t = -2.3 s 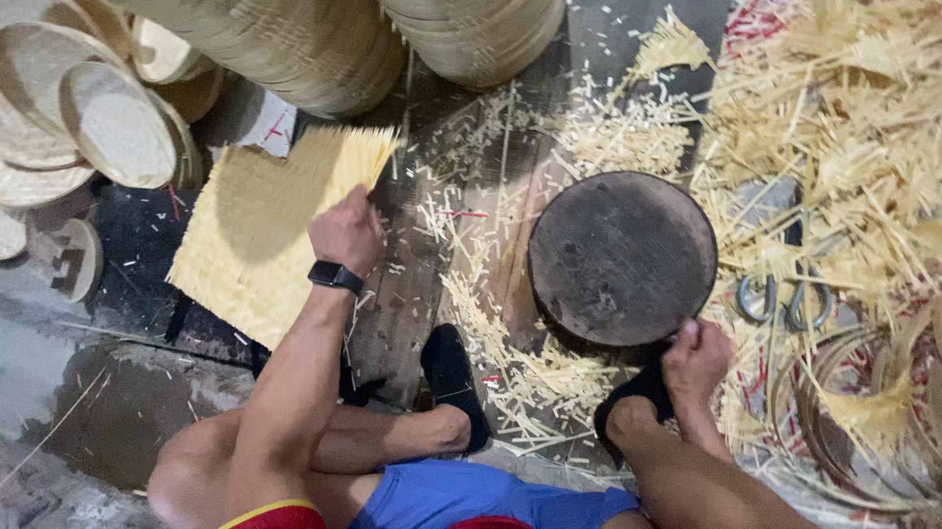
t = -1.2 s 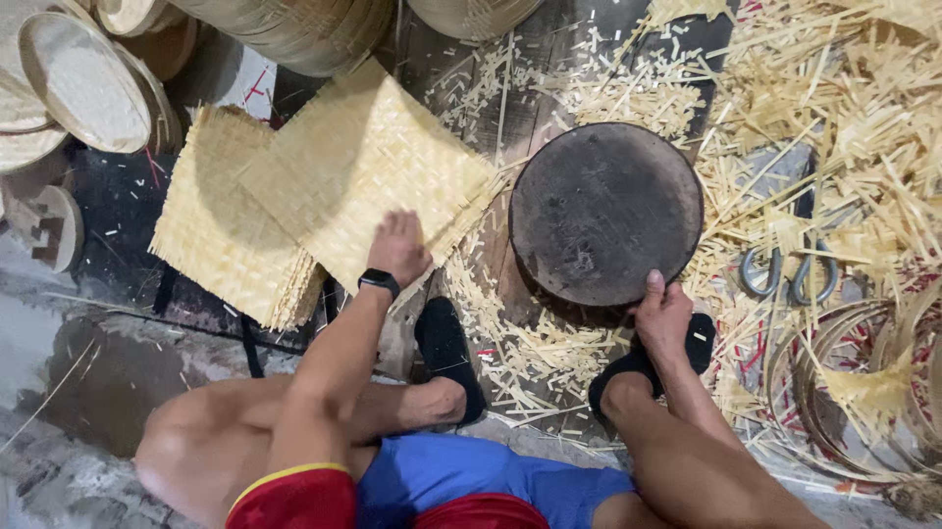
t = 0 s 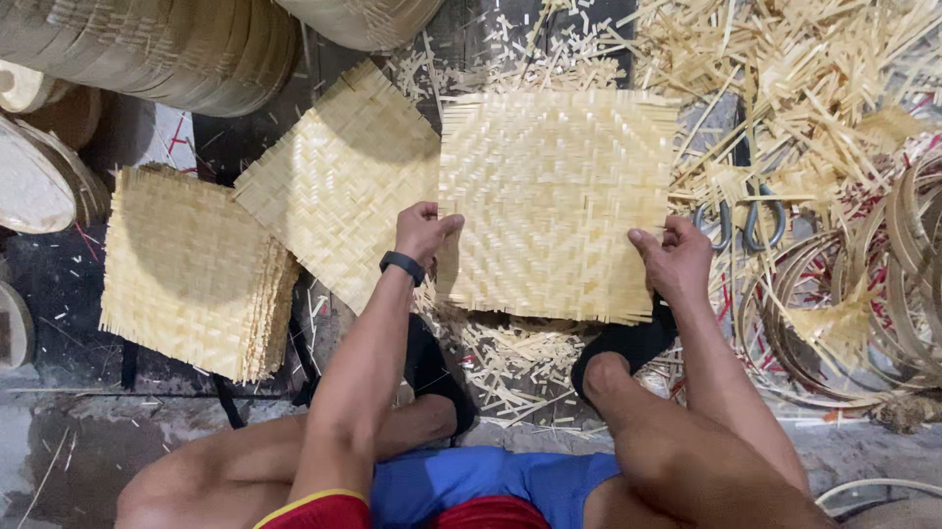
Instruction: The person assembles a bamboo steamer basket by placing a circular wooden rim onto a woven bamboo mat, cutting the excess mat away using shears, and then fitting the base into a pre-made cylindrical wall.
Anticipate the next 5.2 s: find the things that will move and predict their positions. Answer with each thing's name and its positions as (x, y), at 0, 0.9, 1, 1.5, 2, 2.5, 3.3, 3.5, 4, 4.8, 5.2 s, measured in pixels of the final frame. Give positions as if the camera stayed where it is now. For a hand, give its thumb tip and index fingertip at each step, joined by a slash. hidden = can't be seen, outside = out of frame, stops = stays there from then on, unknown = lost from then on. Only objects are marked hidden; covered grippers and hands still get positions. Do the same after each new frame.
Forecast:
woven bamboo mat: (556, 203) (587, 194) (558, 188) (551, 192) (551, 191) (577, 195) stops
thin bamboo hoop: hidden hidden hidden hidden hidden outside (689, 250) (667, 295) (626, 127) (614, 227) (599, 178)
left hand: (460, 219)/(450, 214) (506, 235)/(496, 234) (467, 211)/(446, 210) (466, 211)/(438, 195) (476, 207)/(428, 178) (570, 81)/(586, 79) (417, 139)/(459, 178) (459, 161)/(466, 211) (398, 165)/(430, 205) (437, 117)/(431, 160) (425, 130)/(441, 159)
right hand: (633, 235)/(648, 227) (547, 253)/(555, 206) (544, 253)/(553, 207) (699, 214)/(733, 181) outside outside outside outside outside/(851, 190) (907, 181)/(876, 269) (814, 188)/(754, 190)

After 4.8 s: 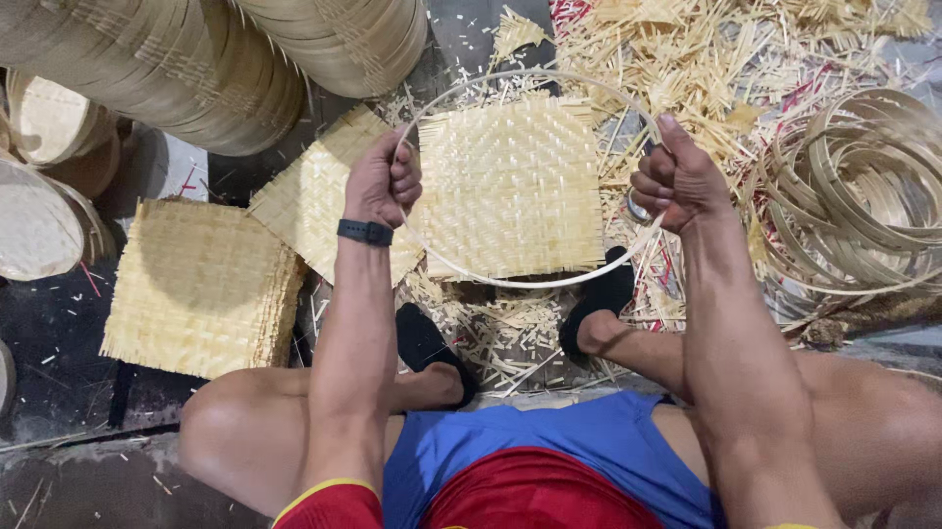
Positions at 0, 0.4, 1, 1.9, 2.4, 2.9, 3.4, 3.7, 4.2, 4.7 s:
woven bamboo mat: (511, 188) (511, 188) (511, 188) (511, 188) (511, 188) (511, 188) (505, 187) (504, 190) (498, 188) (501, 208)
thin bamboo hoop: (527, 178) (513, 161) (496, 212) (498, 212) (499, 217) (497, 216) (507, 212) (506, 216) (501, 215) (502, 230)
left hand: (399, 125)/(397, 154) (390, 149)/(403, 168) (420, 229)/(416, 222) (422, 228)/(417, 227) (428, 234)/(421, 233) (431, 213)/(417, 202) (487, 143)/(486, 148) (485, 148)/(484, 152) (487, 144)/(483, 156) (489, 159)/(471, 174)
right hand: (671, 112)/(684, 171) (637, 138)/(610, 154) (567, 200)/(569, 189) (569, 200)/(573, 197) (573, 204)/(577, 201) (549, 206)/(561, 178) (484, 296)/(480, 245) (483, 281)/(474, 246) (508, 142)/(512, 154) (540, 165)/(545, 187)

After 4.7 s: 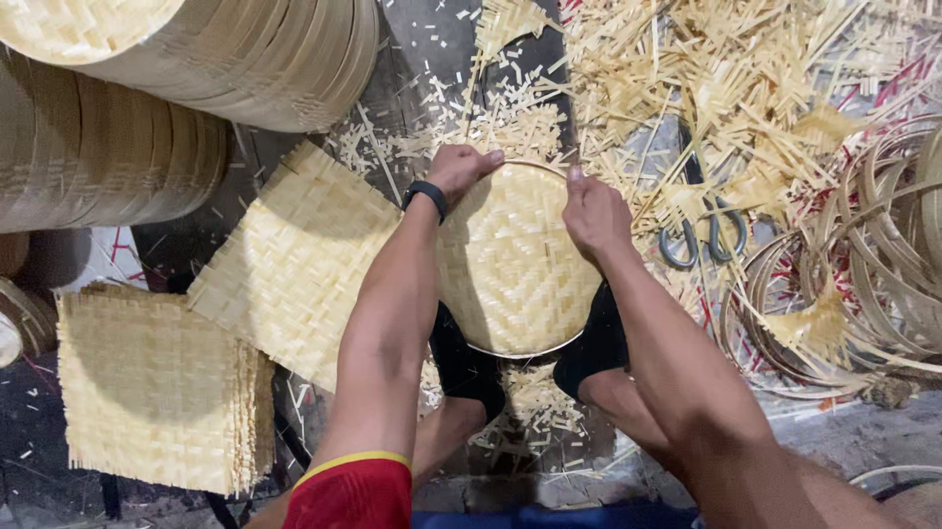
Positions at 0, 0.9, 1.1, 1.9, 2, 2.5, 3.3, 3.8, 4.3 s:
round dark wooden mold with two handles: hidden hidden hidden hidden hidden hidden (532, 268) (517, 286) (517, 283)
woven bamboo mat: (518, 259) (528, 259) (526, 261) (490, 219) (501, 220) (515, 247) (447, 214) (512, 204) (519, 199)
thin bamboo hoop: (520, 259) (534, 256) (534, 258) (499, 201) (510, 202) (537, 223) hidden hidden hidden
large metal shears: (698, 215) (698, 215) (698, 215) (698, 215) (698, 215) (698, 215) (698, 215) (687, 229) (721, 290)
left hand: (502, 155)/(478, 175) (439, 195)/(444, 207) (440, 188)/(445, 211) (413, 239)/(405, 235) (425, 222)/(407, 214) (418, 222)/(443, 243) (539, 242)/(474, 233) (558, 289)/(472, 240) (554, 280)/(464, 242)
right hand: (573, 177)/(579, 196) (446, 170)/(500, 194) (447, 175)/(493, 185) (690, 249)/(704, 228) (655, 265)/(668, 241) (617, 214)/(634, 228) (675, 239)/(683, 229) (666, 256)/(702, 234) (717, 308)/(726, 299)

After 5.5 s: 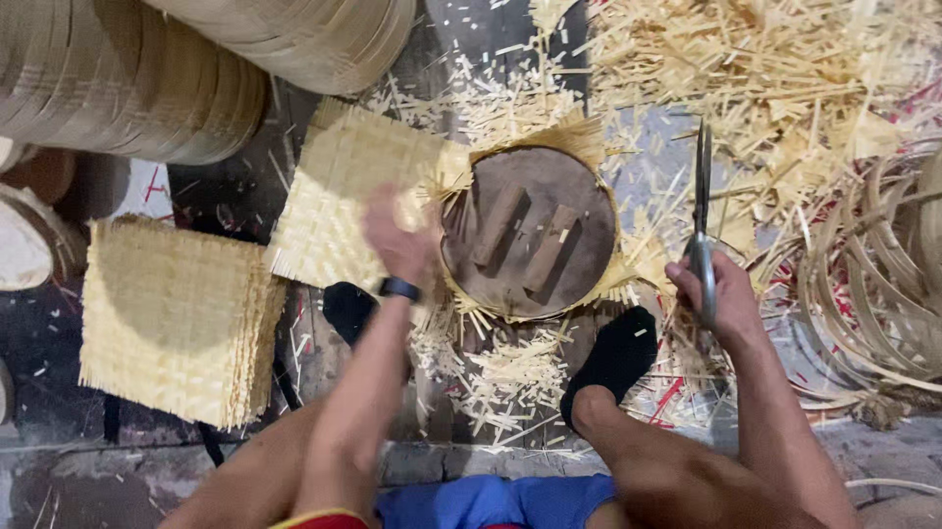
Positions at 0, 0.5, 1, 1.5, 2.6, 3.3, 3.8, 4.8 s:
round dark wooden mold with two handles: (527, 232) (527, 232) (527, 232) (527, 232) (526, 257) stops
woven bamboo mat: (567, 140) (567, 140) (567, 140) (567, 140) (582, 178) (592, 184) (592, 185) (551, 174)
woven bamboo mat: (361, 194) (351, 210) (173, 289) (202, 319) stops
large metal shears: (702, 235) (671, 264) (655, 260) (614, 207) (619, 222) (632, 268) (625, 226) (617, 211)
left hand: (435, 207)/(392, 186) (275, 199)/(262, 204) (390, 335)/(364, 314) (445, 252)/(399, 195) (550, 294)/(507, 209) (553, 294)/(515, 207) (560, 293)/(545, 246) (522, 309)/(540, 280)
right hand: (668, 268)/(681, 272) (657, 297)/(673, 302) (645, 287)/(676, 293) (633, 236)/(659, 203) (615, 237)/(653, 220) (620, 290)/(650, 281) (624, 242)/(657, 230) (620, 224)/(643, 212)

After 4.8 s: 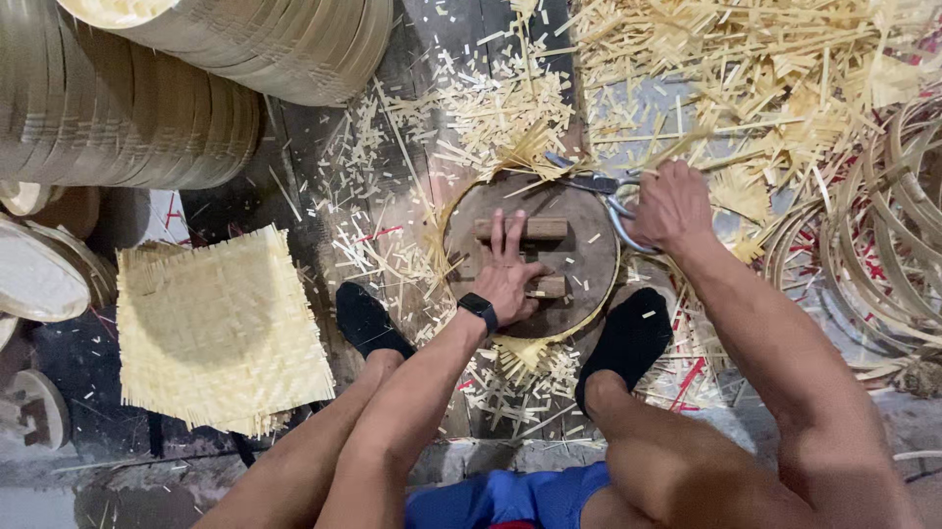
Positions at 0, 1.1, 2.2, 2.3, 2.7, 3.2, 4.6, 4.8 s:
woven bamboo mat: (533, 159) (464, 189) (529, 173) (529, 173) (437, 217) (456, 187) hidden hidden
thin bamboo hoop: (530, 254) (528, 256) (523, 262) (523, 263) (519, 261) (518, 261) (517, 240) (518, 242)
large metal shears: (609, 191) (629, 211) (633, 215) (622, 217) (623, 211) (614, 210) (632, 200) (594, 187)
left hand: (531, 300)/(547, 268) (561, 239)/(512, 221) (564, 284)/(529, 215) (565, 286)/(531, 215) (552, 294)/(549, 230) (533, 308)/(561, 242) (557, 223)/(471, 208) (560, 222)/(472, 205)
right hand: (629, 205)/(654, 190) (649, 223)/(674, 224) (642, 225)/(672, 213) (624, 217)/(658, 204) (633, 227)/(662, 207) (630, 224)/(662, 206) (637, 215)/(663, 208) (614, 204)/(646, 197)

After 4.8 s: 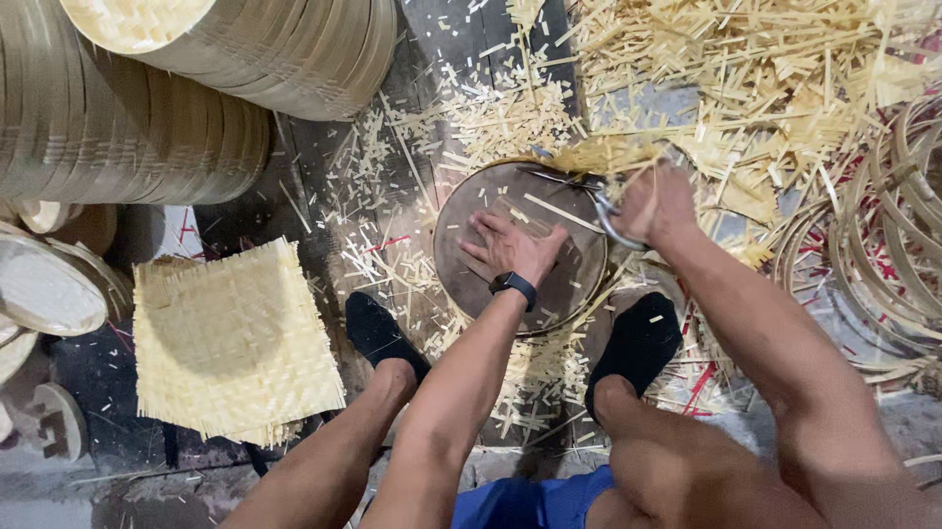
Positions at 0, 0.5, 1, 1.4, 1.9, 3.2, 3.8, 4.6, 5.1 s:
round dark wooden mold with two handles: (521, 247) (525, 248) (525, 251) (525, 252) (525, 255) (526, 256) (530, 253) (530, 225) (568, 213)
thin bamboo hoop: (521, 247) (525, 248) (525, 251) (525, 252) (525, 255) (526, 256) (530, 253) (530, 225) (560, 200)
large metal shears: (596, 191) (599, 192) (599, 197) (655, 200) (666, 176) (700, 189) stops
left hand: (563, 226)/(475, 212) (575, 255)/(496, 199) (567, 282)/(516, 200) (564, 290)/(523, 202) (563, 290)/(526, 205) (444, 241)/(439, 240) (457, 289)/(456, 295) (497, 301)/(491, 304) (503, 272)/(496, 236)
right hand: (617, 207)/(648, 200) (613, 211)/(649, 188) (620, 210)/(649, 191) (653, 213)/(682, 208) (668, 207)/(700, 198) (601, 269)/(603, 273) (606, 267)/(610, 274) (607, 258)/(610, 267) (585, 219)/(568, 206)

